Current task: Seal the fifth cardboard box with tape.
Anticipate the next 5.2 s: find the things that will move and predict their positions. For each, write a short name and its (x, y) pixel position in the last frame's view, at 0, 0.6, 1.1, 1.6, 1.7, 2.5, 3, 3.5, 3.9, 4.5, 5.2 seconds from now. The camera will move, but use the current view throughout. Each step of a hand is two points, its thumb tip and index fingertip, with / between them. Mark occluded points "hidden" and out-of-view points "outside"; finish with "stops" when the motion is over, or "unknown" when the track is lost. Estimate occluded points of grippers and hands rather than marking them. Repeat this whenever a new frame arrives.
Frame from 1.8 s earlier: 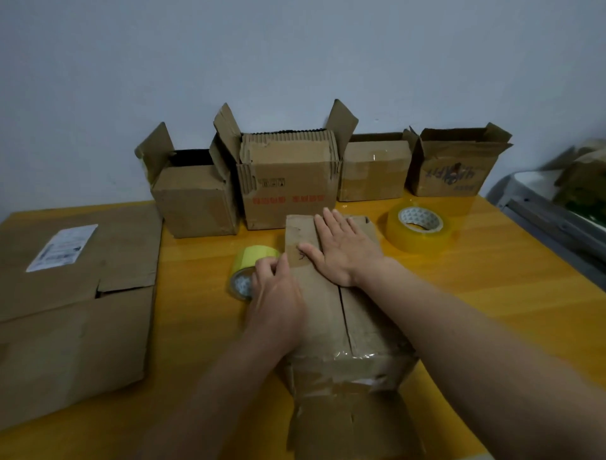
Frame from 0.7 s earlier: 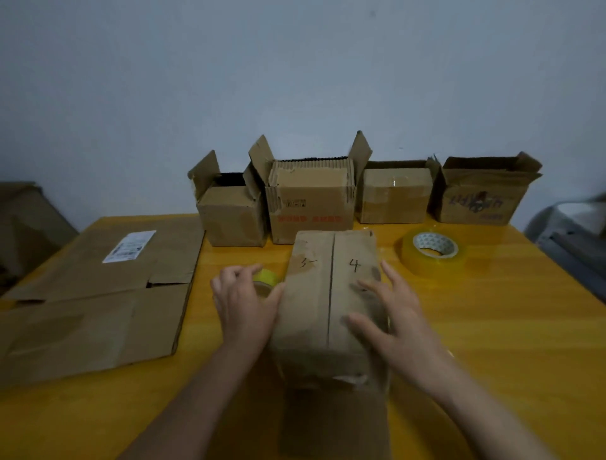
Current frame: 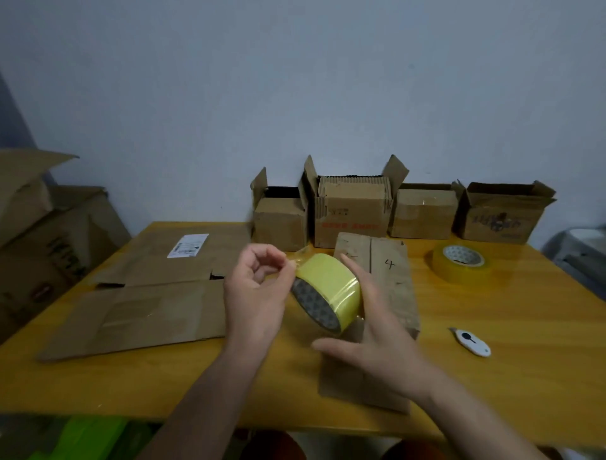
cardboard box marked 3 and 4: (381, 280) (381, 280) (381, 280) (381, 280) (381, 280) (381, 280) (375, 298) (393, 299) (398, 294) (415, 285) (400, 284)
pale yellow tape roll: (327, 292) (417, 315) (472, 354) (480, 392) (479, 380) (447, 351) (425, 373) (393, 369) (393, 369) (341, 325) (324, 336)
small white box cutter: (472, 342) (472, 342) (472, 342) (472, 342) (472, 342) (472, 342) (472, 342) (467, 333) (469, 343) (395, 276) (349, 284)
left hand: (293, 264)/(285, 255) (356, 307)/(365, 302) (351, 321)/(352, 324) (321, 312)/(317, 325) (319, 308)/(315, 318) (319, 313)/(316, 317) (314, 296)/(314, 290) (380, 336)/(334, 281) (370, 326)/(361, 282) (359, 307)/(353, 251) (348, 327)/(332, 332)
right hand: (310, 343)/(336, 256) (409, 314)/(431, 271) (472, 352)/(468, 313) (480, 377)/(445, 341) (487, 382)/(443, 341) (439, 334)/(415, 317) (405, 353)/(394, 330) (462, 331)/(467, 326) (460, 358)/(452, 342) (387, 278)/(391, 279) (344, 286)/(351, 289)

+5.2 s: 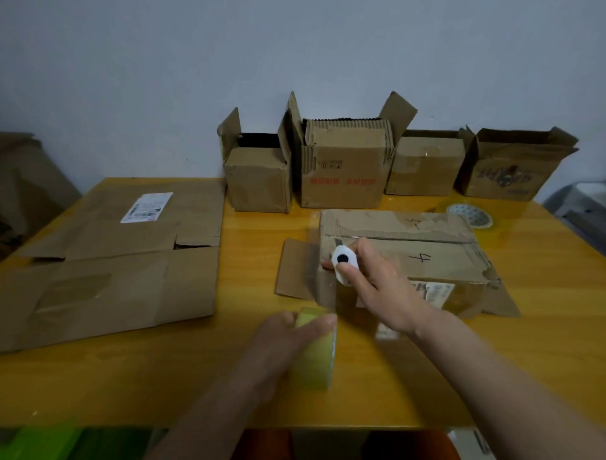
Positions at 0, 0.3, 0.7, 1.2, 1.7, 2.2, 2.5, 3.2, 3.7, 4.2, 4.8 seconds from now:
pale yellow tape roll: (313, 349) (315, 345) (316, 349) (316, 345) (317, 344) (319, 343) (322, 349) (310, 352) (328, 345) (342, 333) (380, 345)
small white box cutter: (345, 263) (344, 260) (334, 261) (330, 277) (343, 280) (352, 289) (378, 322) stops
left hand: (343, 314)/(321, 313) (343, 287)/(317, 286) (328, 305)/(320, 295) (329, 299)/(323, 293) (329, 300)/(323, 290) (328, 302)/(317, 290) (326, 305)/(320, 296) (312, 304)/(311, 302) (312, 291)/(323, 286) (326, 295)/(329, 278) (375, 298)/(377, 299)
right hand: (337, 262)/(345, 264) (336, 258)/(345, 263) (329, 265)/(334, 261) (332, 285)/(327, 273) (347, 285)/(341, 279) (362, 298)/(354, 292) (378, 317)/(384, 306) (336, 272)/(319, 242) (326, 287)/(329, 302) (349, 275)/(344, 300) (378, 307)/(389, 278)

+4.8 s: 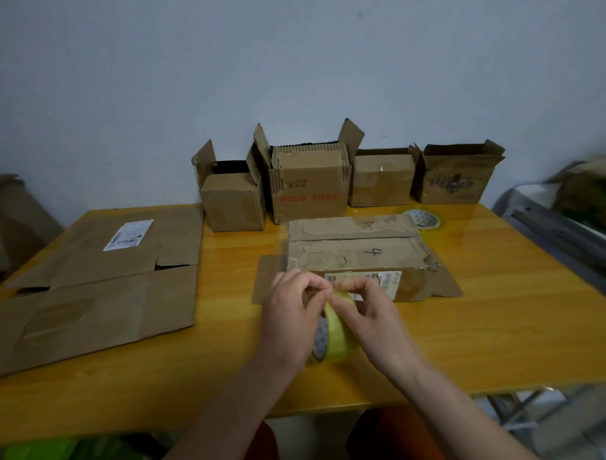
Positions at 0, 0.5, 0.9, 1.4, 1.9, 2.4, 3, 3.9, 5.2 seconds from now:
cardboard box marked 3 and 4: (356, 254) (356, 254) (354, 258) (321, 270) (312, 285) (292, 281) (279, 279) (296, 262) (315, 290)
pale yellow tape roll: (333, 330) (424, 323) (513, 312) (518, 313) stops
small white box cutter: (344, 316) (344, 316) (344, 316) (368, 330) (446, 307) stops
left hand: (327, 291)/(329, 291) (424, 277)/(422, 265) (350, 248)/(327, 226) (314, 263)/(286, 238) (315, 274)/(263, 261) (298, 314)/(302, 283) (285, 309)/(287, 295) (308, 296)/(297, 288) (277, 325)/(312, 274)
right hand: (329, 297)/(339, 274) (423, 322)/(450, 258) (484, 338)/(472, 319) (376, 334)/(378, 334) (337, 265)/(338, 250) (296, 315)/(301, 275) (277, 330)/(286, 276) (313, 304)/(315, 270) (372, 268)/(380, 258)

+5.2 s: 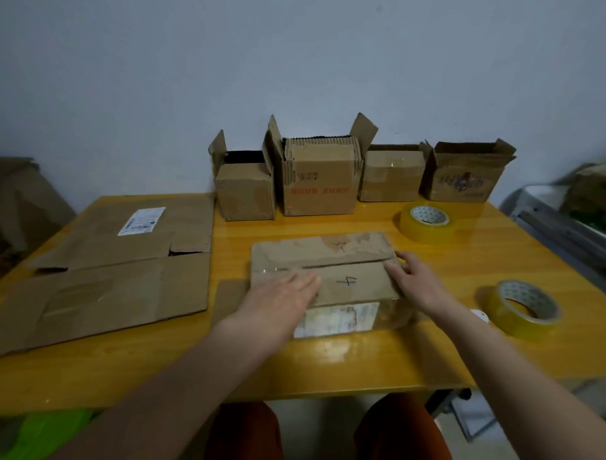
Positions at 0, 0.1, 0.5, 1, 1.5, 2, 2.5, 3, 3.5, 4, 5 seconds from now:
cardboard box marked 3 and 4: (327, 280) (328, 275) (318, 264) (344, 270) (332, 259) stops
pale yellow tape roll: (523, 309) (523, 309) (523, 309) (523, 309) (523, 309) (488, 311) (405, 296) (404, 286) (408, 317) (430, 299) (429, 291)
left hand: (290, 312)/(325, 264) (292, 291)/(314, 254) (411, 290)/(377, 247) (331, 310)/(358, 276) (371, 319)/(356, 260) (450, 325)/(432, 259) (401, 291)/(402, 263) (374, 283)/(379, 278) (358, 288)/(366, 285) (343, 301)/(352, 297) (272, 274)/(271, 284)
right hand: (382, 261)/(390, 252) (388, 268)/(392, 260) (468, 320)/(465, 317) (398, 262)/(386, 248) (467, 312)/(450, 270) (480, 319)/(482, 312) (409, 311)/(411, 295) (391, 299)/(393, 280) (407, 294)/(414, 261) (431, 309)/(422, 292) (458, 299)/(438, 262)

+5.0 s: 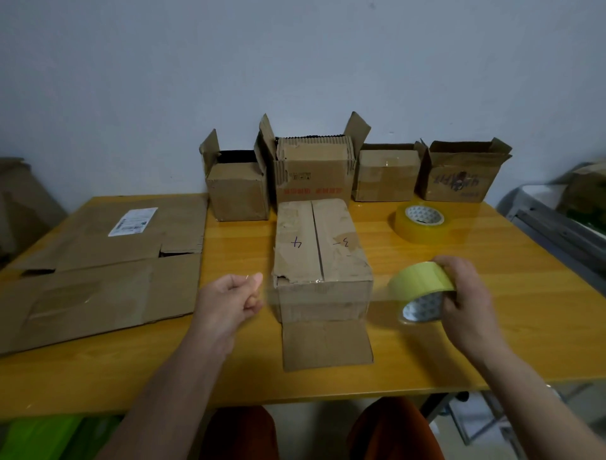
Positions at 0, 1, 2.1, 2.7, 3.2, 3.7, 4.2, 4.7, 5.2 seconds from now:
cardboard box marked 3 and 4: (321, 259) (321, 259) (307, 262) (352, 258) (355, 262) (364, 256) (344, 251) stops
pale yellow tape roll: (421, 292) (393, 299) (371, 344) (331, 337) (281, 331) (281, 319) (286, 315) (292, 326) (299, 332)
small white box cutter: (448, 277) (448, 277) (448, 277) (437, 274) (440, 285) (339, 243) (283, 258) (283, 262) (280, 256)
left hand: (260, 276)/(258, 286) (268, 292)/(273, 304) (353, 300)/(321, 266) (322, 288)/(338, 266) (292, 281)/(313, 273) (304, 276)/(300, 223) (291, 295)/(280, 280) (289, 292)/(291, 310) (293, 294)/(285, 294)
right hand: (451, 301)/(430, 263) (422, 305)/(396, 273) (391, 345)/(375, 340) (443, 279)/(428, 268) (434, 289)/(439, 298) (338, 234)/(334, 237) (284, 257)/(277, 257) (283, 260)/(277, 260) (281, 254)/(276, 254)

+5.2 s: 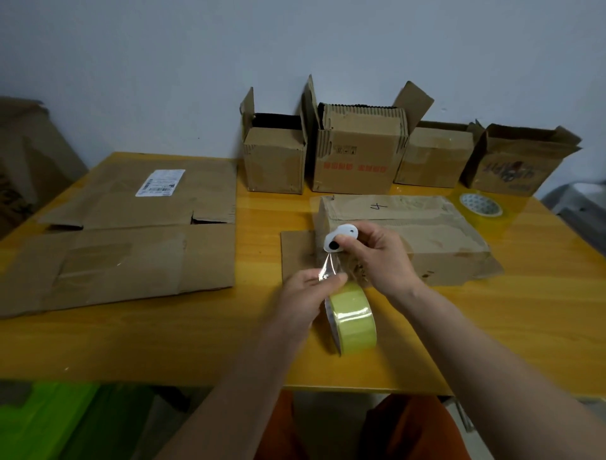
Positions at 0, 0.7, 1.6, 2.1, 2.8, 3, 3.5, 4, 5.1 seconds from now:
cardboard box marked 3 and 4: (405, 239) (405, 239) (405, 239) (405, 239) (405, 239) (405, 239) (405, 239) (405, 239) (343, 254)
pale yellow tape roll: (349, 320) (351, 317) (352, 324) (347, 329) (337, 324) (352, 325) (406, 307) (547, 284) (563, 300)
small white box cutter: (340, 238) (344, 264) (363, 275) (390, 298) stops
left hand: (347, 280)/(333, 277) (330, 281)/(327, 271) (330, 288)/(329, 274) (335, 292)/(334, 277) (325, 285)/(307, 265) (336, 287)/(332, 282) (398, 281)/(391, 281) (493, 272)/(477, 239) (336, 240)/(292, 249)
right hand: (338, 235)/(334, 235) (345, 268)/(337, 260) (368, 281)/(360, 272) (391, 275)/(400, 271) (333, 276)/(325, 271) (348, 287)/(349, 288) (399, 287)/(407, 289) (504, 306)/(532, 309) (439, 254)/(432, 238)

